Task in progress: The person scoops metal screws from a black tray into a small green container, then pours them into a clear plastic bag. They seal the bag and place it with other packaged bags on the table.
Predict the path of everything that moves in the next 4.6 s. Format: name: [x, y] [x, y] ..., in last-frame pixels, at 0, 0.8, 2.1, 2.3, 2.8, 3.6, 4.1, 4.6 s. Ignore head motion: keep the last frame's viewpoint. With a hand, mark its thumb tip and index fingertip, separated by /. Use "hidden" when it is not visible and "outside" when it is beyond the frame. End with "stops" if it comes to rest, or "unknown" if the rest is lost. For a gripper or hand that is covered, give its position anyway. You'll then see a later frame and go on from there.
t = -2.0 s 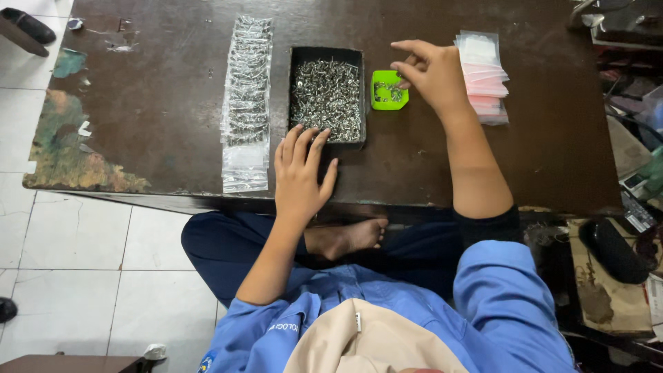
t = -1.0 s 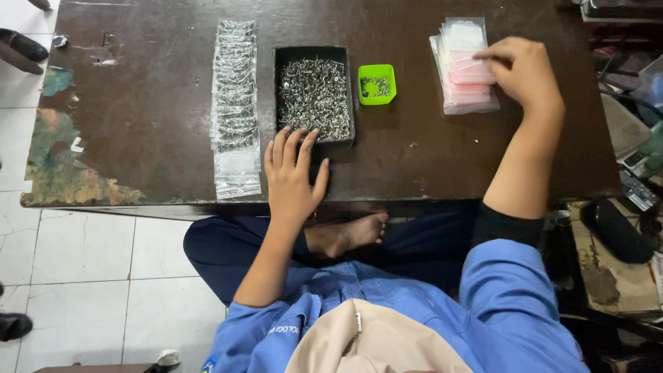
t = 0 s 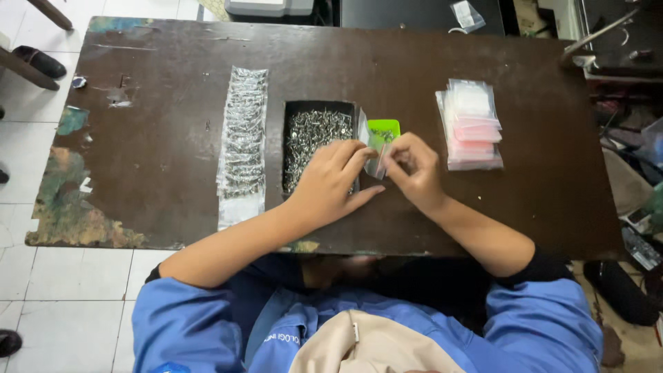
clear zip bag with white label: [371, 145] [373, 133] [370, 129] [369, 129] [370, 130] [371, 131] [374, 135] [375, 143]
left hand: [381, 188]/[376, 154] [371, 179]/[372, 168] [370, 182]/[367, 177] [375, 184]/[371, 176] [376, 177]/[371, 175] [375, 178]/[370, 180] [374, 183]/[366, 184] [385, 179]/[399, 160]
right hand: [385, 155]/[388, 154] [373, 179]/[380, 176] [371, 175]/[375, 177] [373, 179]/[379, 180] [375, 177]/[381, 177] [379, 164]/[382, 156] [382, 161]/[383, 157] [385, 169]/[391, 173]

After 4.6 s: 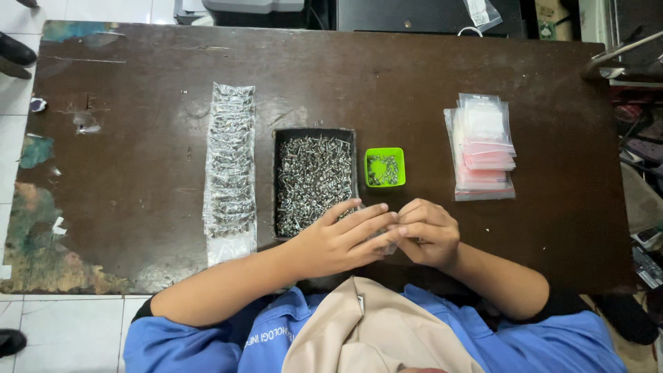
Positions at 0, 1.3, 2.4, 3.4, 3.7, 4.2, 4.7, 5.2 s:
small green plastic container: [384, 167] [384, 167] [384, 167] [384, 167] [384, 167] [384, 167] [384, 167] [407, 155]
clear zip bag with white label: [377, 230] [379, 241] [363, 220] [362, 232] [366, 231] [371, 236] [365, 232] [339, 193]
left hand: [387, 251]/[403, 232] [392, 259]/[395, 217] [380, 241]/[375, 199] [379, 242]/[378, 211] [384, 241]/[380, 213] [378, 242]/[381, 220] [378, 244]/[377, 218] [355, 208]/[350, 172]
right hand: [386, 229]/[394, 234] [389, 219]/[397, 222] [386, 257]/[381, 228] [380, 245]/[373, 244] [377, 254]/[371, 236] [370, 270]/[367, 236] [395, 249]/[390, 210] [397, 187]/[416, 148]

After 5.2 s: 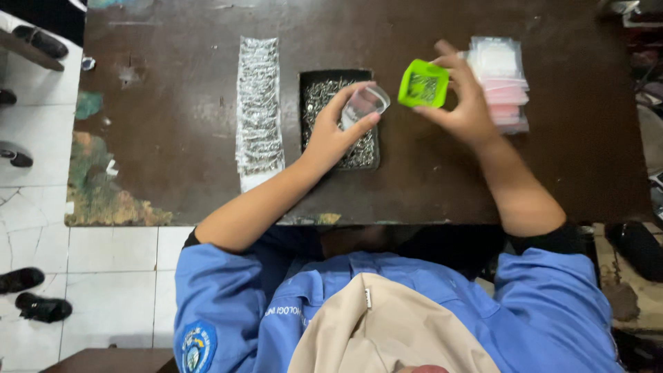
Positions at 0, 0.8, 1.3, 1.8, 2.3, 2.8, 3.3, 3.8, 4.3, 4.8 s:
small green plastic container: [424, 85] [412, 87] [395, 93] [395, 84] [393, 85] [391, 86] [389, 87] [394, 82] [393, 74] [386, 85]
clear zip bag with white label: [363, 107] [373, 125] [372, 125] [373, 124] [372, 125] [371, 123] [373, 123] [373, 121] [368, 118] [365, 118]
left hand: [377, 118]/[372, 87] [382, 134]/[383, 104] [382, 140]/[380, 106] [383, 140]/[382, 106] [380, 136]/[381, 103] [382, 136]/[384, 121] [382, 135]/[387, 124] [382, 135]/[386, 124] [374, 126]/[380, 99] [372, 124]/[375, 98]
right hand: [415, 109]/[433, 67] [416, 113]/[416, 59] [409, 120]/[387, 83] [402, 101]/[377, 93] [400, 103]/[374, 97] [398, 102]/[368, 98] [394, 101]/[368, 98] [396, 100]/[368, 93] [395, 91]/[377, 93] [383, 96]/[364, 107]

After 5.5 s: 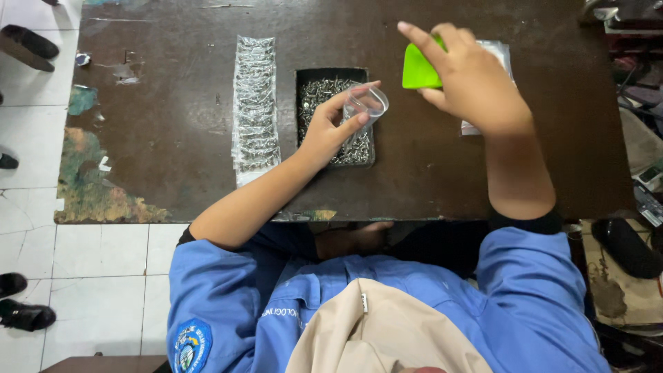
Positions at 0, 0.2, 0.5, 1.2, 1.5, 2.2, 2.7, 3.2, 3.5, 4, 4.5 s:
small green plastic container: [423, 65] [405, 93] [416, 94] stops
clear zip bag with white label: [364, 107] [363, 107] [368, 113] [398, 107] [386, 86] [381, 82] [392, 88] [390, 90] [391, 81] [395, 105] [391, 129]
left hand: [369, 114]/[377, 92] [369, 116]/[377, 92] [380, 130]/[380, 98] [380, 125]/[378, 90] [380, 117]/[377, 100] [368, 108]/[363, 102] [375, 111]/[374, 100] [372, 111]/[372, 105] [373, 108]/[372, 102] [378, 119]/[377, 110] [393, 145]/[384, 152]
right hand: [428, 92]/[404, 26] [407, 114]/[392, 56] [365, 138]/[357, 105] [383, 112]/[385, 92] [378, 111]/[386, 98] [382, 112]/[386, 95] [386, 105]/[391, 97] [381, 114]/[387, 102] [390, 99]/[388, 100] [381, 114]/[384, 106] [388, 131]/[389, 130]

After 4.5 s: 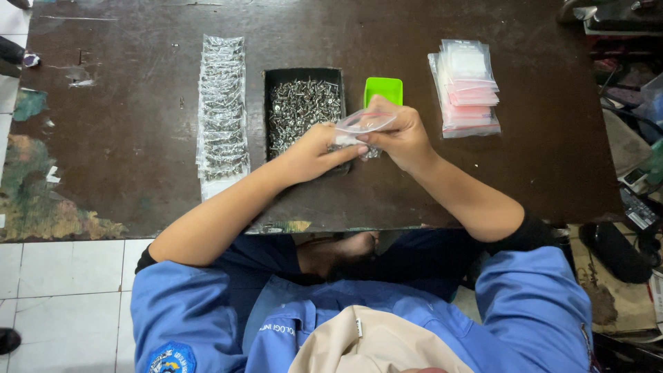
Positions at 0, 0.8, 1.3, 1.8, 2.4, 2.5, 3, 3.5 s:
clear zip bag with white label: [363, 132] [359, 101] [366, 129] [370, 133] [372, 138] [369, 138] [373, 124] [357, 100]
left hand: [366, 150]/[357, 158] [344, 117]/[350, 110] [340, 111]/[349, 104] [354, 133]/[354, 115] [349, 128]/[354, 118] [347, 127]/[349, 119] [351, 125]/[355, 114] [340, 113]/[339, 109]
right hand: [359, 134]/[360, 133] [368, 108]/[362, 101] [372, 110]/[367, 101] [371, 118]/[361, 107] [376, 117]/[364, 106] [373, 120]/[362, 105] [368, 116]/[359, 105] [363, 121]/[361, 107]

